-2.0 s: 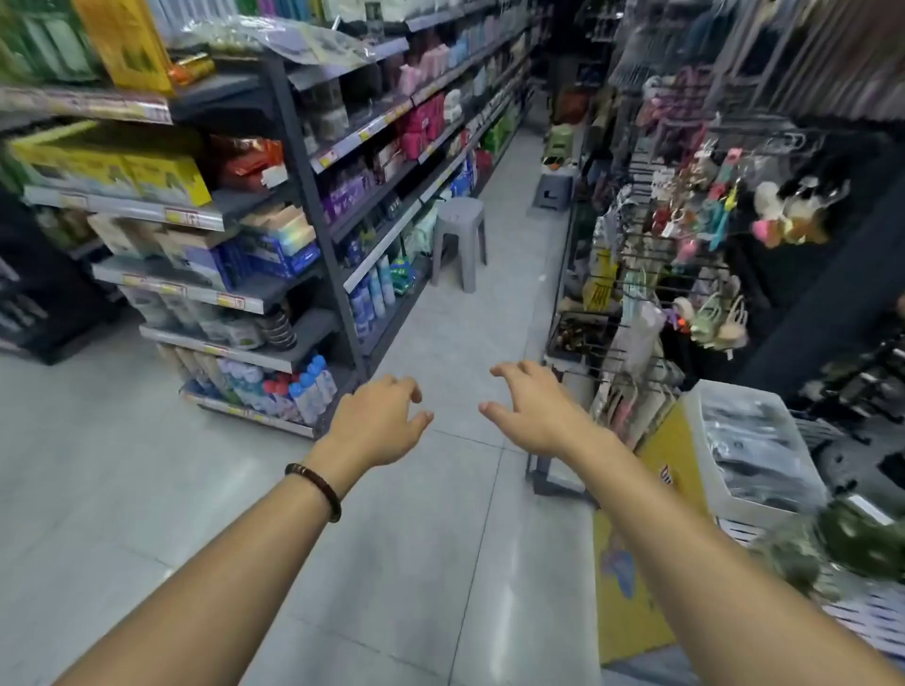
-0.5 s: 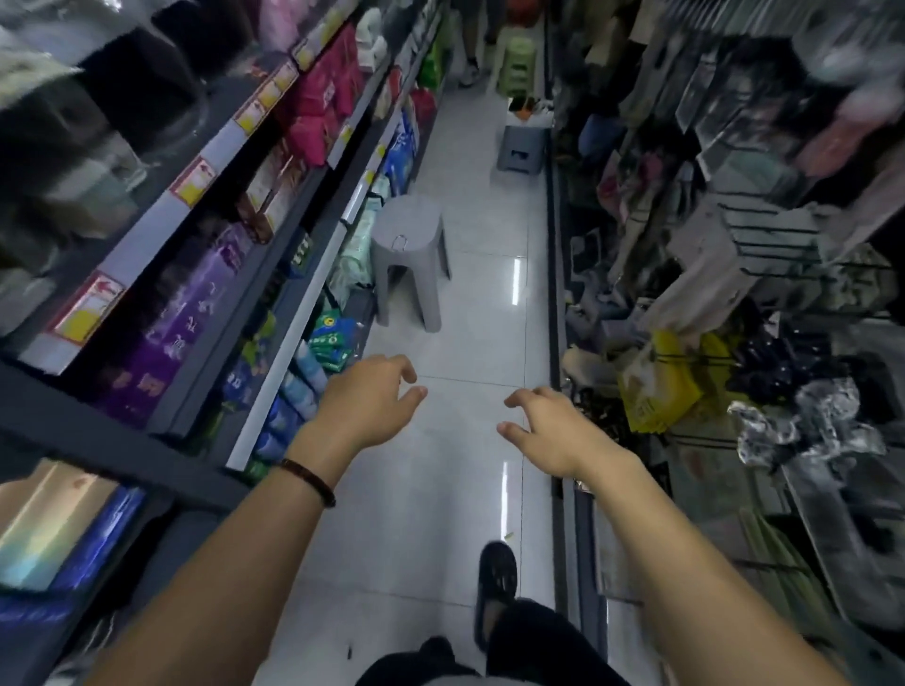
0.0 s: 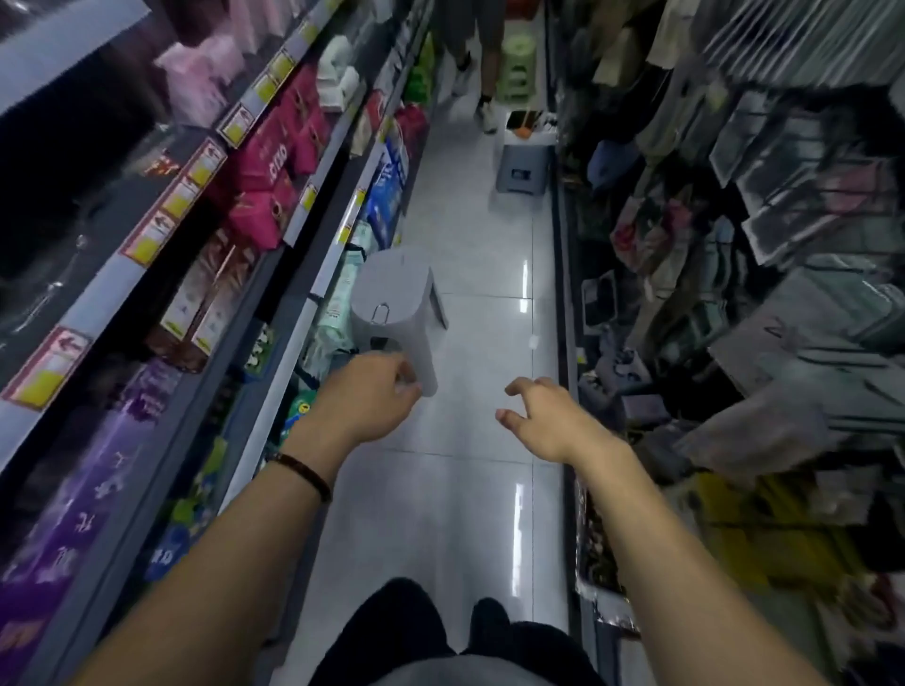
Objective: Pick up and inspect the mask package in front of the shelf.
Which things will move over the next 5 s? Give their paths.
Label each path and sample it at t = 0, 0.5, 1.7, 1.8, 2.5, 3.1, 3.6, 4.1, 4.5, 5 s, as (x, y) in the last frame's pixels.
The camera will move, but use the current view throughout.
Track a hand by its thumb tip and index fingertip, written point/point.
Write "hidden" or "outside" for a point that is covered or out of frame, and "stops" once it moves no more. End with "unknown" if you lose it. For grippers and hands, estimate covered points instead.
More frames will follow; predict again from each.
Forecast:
pink mask package with blue stripe: hidden hidden outside outside outside outside outside outside outside (757, 38)
left hand: (420, 385)/(407, 382) (427, 230)/(422, 232) (599, 67)/(598, 71) (616, 48)/(614, 53) outside outside outside outside outside outside
right hand: (499, 410)/(510, 388) (504, 249)/(520, 239) (612, 82)/(634, 84) (621, 57)/(642, 62) outside outside outside outside outside (850, 24)/(880, 15)

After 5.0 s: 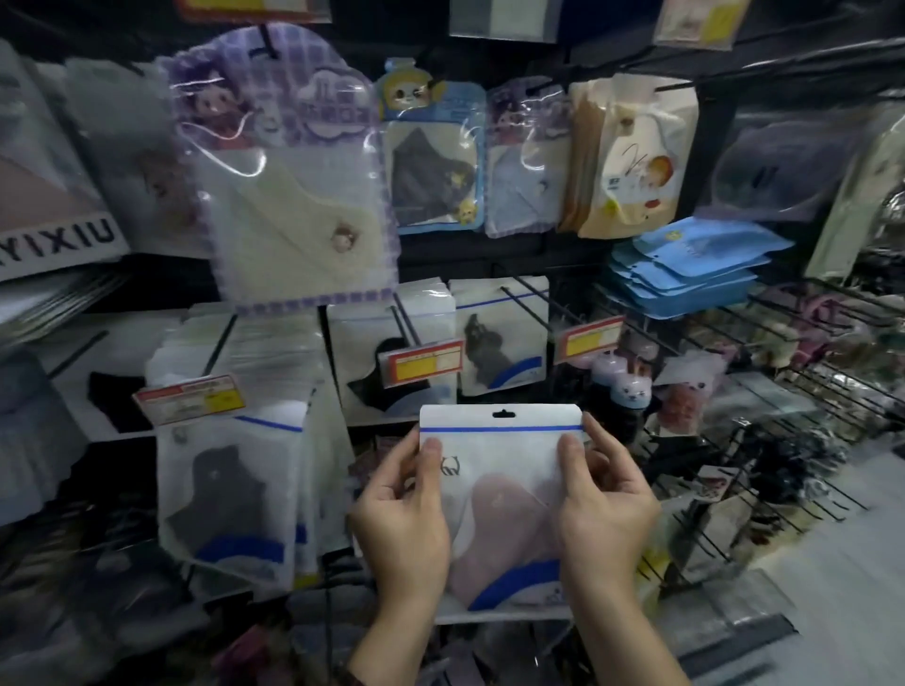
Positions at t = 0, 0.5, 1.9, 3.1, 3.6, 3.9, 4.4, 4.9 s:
pink mask package with blue stripe: (502, 512) (578, 445) (528, 357) (521, 363) stops
dark gray mask package with blue stripe: (231, 495) (231, 495) (231, 495) (245, 474) (223, 513) (207, 540) (223, 578) (362, 538)
left hand: (431, 444)/(421, 427) (528, 399)/(517, 382) (508, 378)/(502, 348) (187, 451)/(156, 415) (142, 448)/(139, 442) (119, 474)/(104, 465) (139, 525)/(127, 503) (290, 470)/(299, 472)
right hand: (572, 437)/(584, 420) (626, 399)/(640, 373) (543, 378)/(555, 343) (243, 485)/(306, 419) (259, 470)/(287, 444) (265, 478)/(284, 461) (299, 490)/(302, 463) (437, 455)/(453, 432)

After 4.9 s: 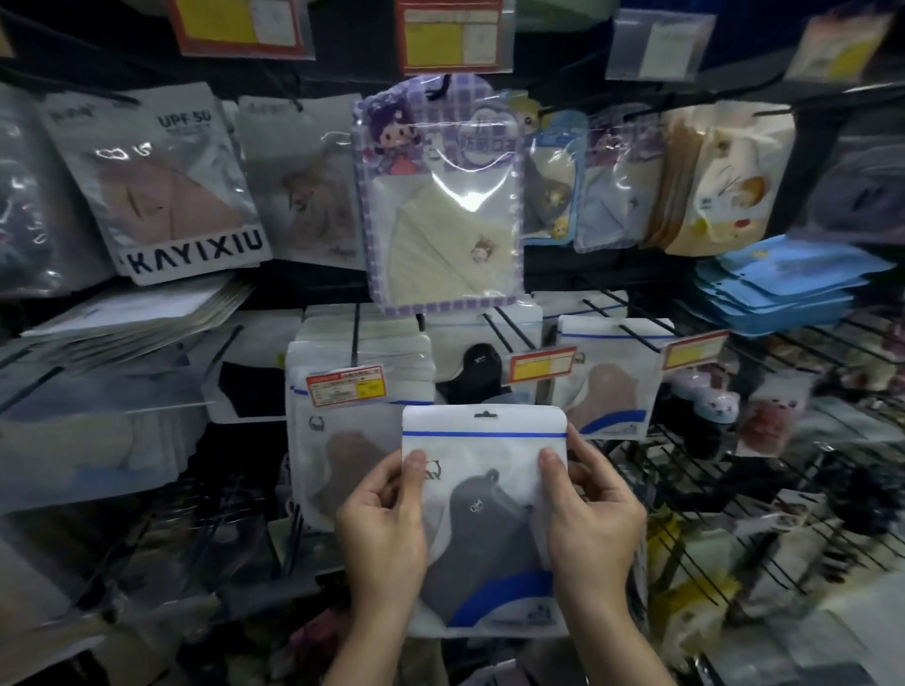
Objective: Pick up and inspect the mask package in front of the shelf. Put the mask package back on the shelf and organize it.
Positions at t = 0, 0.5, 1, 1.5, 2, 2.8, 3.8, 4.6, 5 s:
dark gray mask package with blue stripe: (485, 521) (601, 498) (649, 463) (655, 428) (663, 435) (621, 400) (611, 386) stops
pink mask package with blue stripe: (351, 453) (351, 453) (351, 453) (351, 453) (351, 453) (351, 453) (351, 453) (341, 474) (332, 539)
left hand: (419, 454)/(430, 456) (534, 432)/(544, 435) (595, 404)/(604, 410) (604, 376)/(612, 381) (618, 375)/(631, 390) (580, 351)/(583, 355) (335, 470)/(318, 458) (296, 425)/(289, 411) (285, 487)/(268, 458)
right hand: (552, 450)/(569, 429) (667, 434)/(683, 421) (694, 429)/(715, 401) (703, 394)/(722, 365) (706, 394)/(720, 366) (650, 382)/(657, 363) (425, 458)/(454, 416) (393, 444)/(420, 407) (401, 482)/(417, 448)

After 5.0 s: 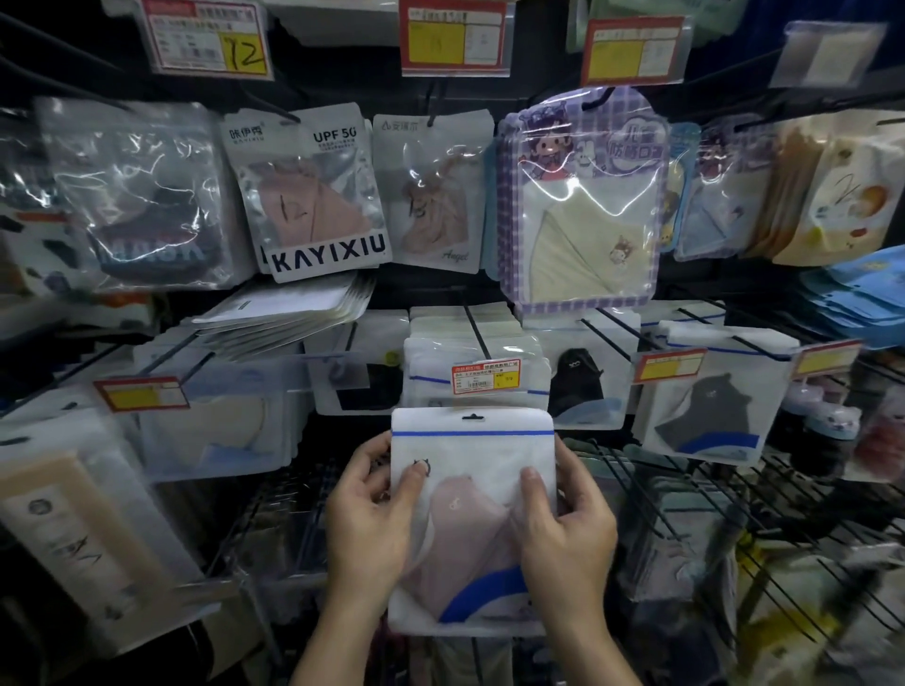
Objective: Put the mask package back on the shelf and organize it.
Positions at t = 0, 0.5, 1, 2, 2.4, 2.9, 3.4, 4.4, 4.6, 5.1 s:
pink mask package with blue stripe: (474, 521) (547, 526) (695, 503) (894, 420) (857, 410) (824, 383) (850, 396) outside outside hidden
pink mask package with blue stripe: hidden hidden hidden hidden hidden hidden (717, 544) (779, 536) (757, 471) (759, 426)
left hand: (419, 470)/(405, 442) (483, 465)/(469, 439) (608, 445)/(588, 424) (732, 384)/(708, 364) (707, 377)/(700, 357) (685, 391)/(681, 344) (704, 445)/(705, 441) (740, 479)/(737, 467) (725, 425)/(717, 395) (752, 411)/(761, 362)
right hand: (531, 473)/(545, 441) (610, 472)/(624, 445) (734, 459)/(746, 439) (853, 407)/(860, 387) (798, 395)/(793, 374) (759, 395)/(760, 377) (762, 472)/(780, 445) (827, 500)/(856, 461) (806, 459)/(836, 418) (798, 435)/(837, 383)

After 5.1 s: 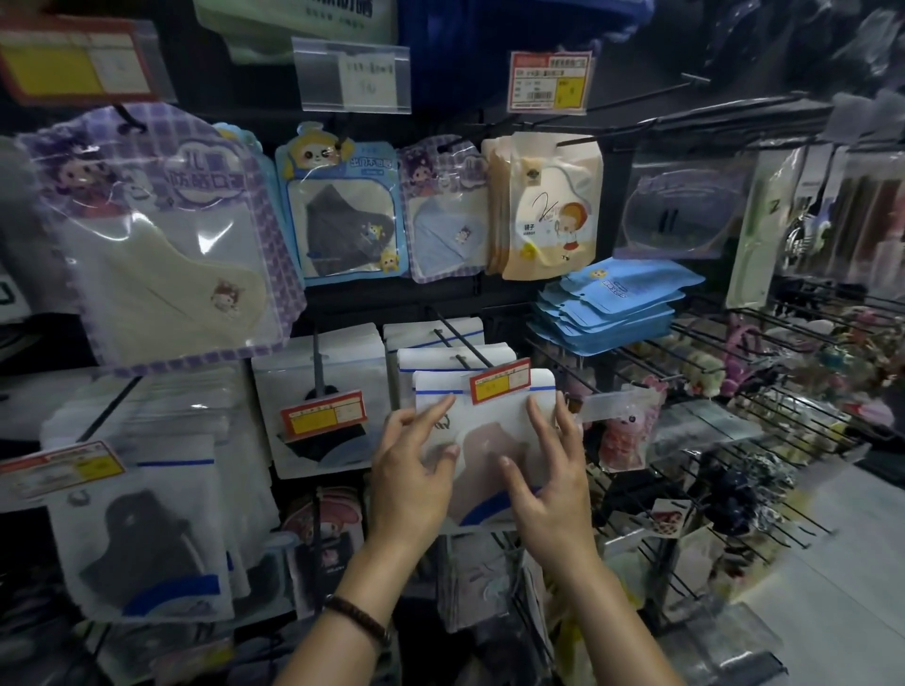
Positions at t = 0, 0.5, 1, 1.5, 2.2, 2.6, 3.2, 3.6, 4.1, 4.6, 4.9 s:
pink mask package with blue stripe: (484, 450) (472, 437) (458, 415) stops
dark gray mask package with blue stripe: (141, 535) (141, 535) (141, 535) (141, 535) (123, 546) (101, 599) (211, 639) (372, 575) (465, 514) (480, 473) (474, 466)
left hand: (454, 442)/(450, 391) (461, 445)/(441, 386) (408, 467)/(417, 444) (62, 542)/(78, 538) (25, 511)/(15, 491) outside (108, 595)/(98, 555) (293, 521)/(279, 494) (410, 457)/(398, 441) (425, 425)/(408, 410) (422, 415)/(404, 404)
right hand: (500, 459)/(529, 401) (481, 457)/(508, 398) (444, 471)/(454, 436) (218, 543)/(243, 492) (162, 512)/(216, 467) (161, 524)/(169, 494) (276, 557)/(282, 538) (428, 507)/(446, 487) (527, 461)/(539, 440) (538, 420)/(541, 400) (524, 412)/(527, 392)

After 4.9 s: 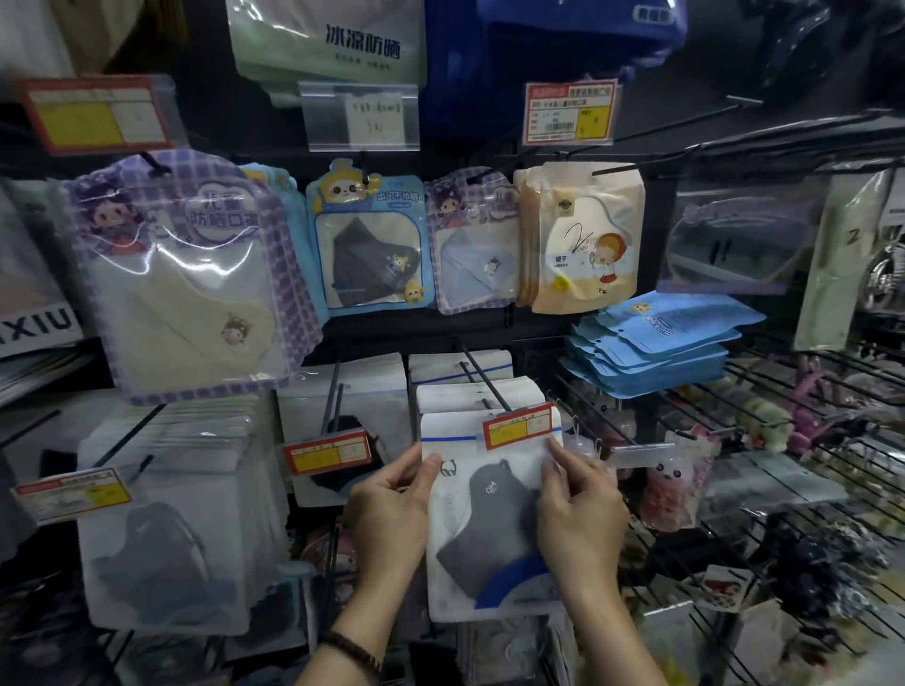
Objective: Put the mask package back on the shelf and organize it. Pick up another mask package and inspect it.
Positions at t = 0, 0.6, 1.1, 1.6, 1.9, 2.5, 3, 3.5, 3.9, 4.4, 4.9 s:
dark gray mask package with blue stripe: (492, 513) (479, 468) (500, 466) stops
frosted blue-gray mask package: (164, 545) (164, 545) (164, 545) (192, 527) (191, 527) (163, 565) (185, 622) (317, 581) (341, 536) stops
left hand: (436, 455)/(419, 442) (426, 444)/(419, 448) (288, 573)/(289, 587) (111, 526)/(75, 482) (82, 506)/(69, 481) (24, 515)/(19, 525) (49, 573)/(31, 569) (210, 526)/(191, 501) (241, 496)/(220, 468) (285, 511)/(261, 472) (304, 507)/(271, 460)
right hand: (547, 460)/(551, 437) (486, 468)/(511, 431) (341, 556)/(356, 518) (174, 523)/(245, 476) (173, 531)/(235, 488) (169, 538)/(220, 496) (232, 575)/(260, 533) (371, 537)/(380, 509) (368, 501)/(400, 458) (358, 508)/(390, 454) (362, 497)/(395, 443)

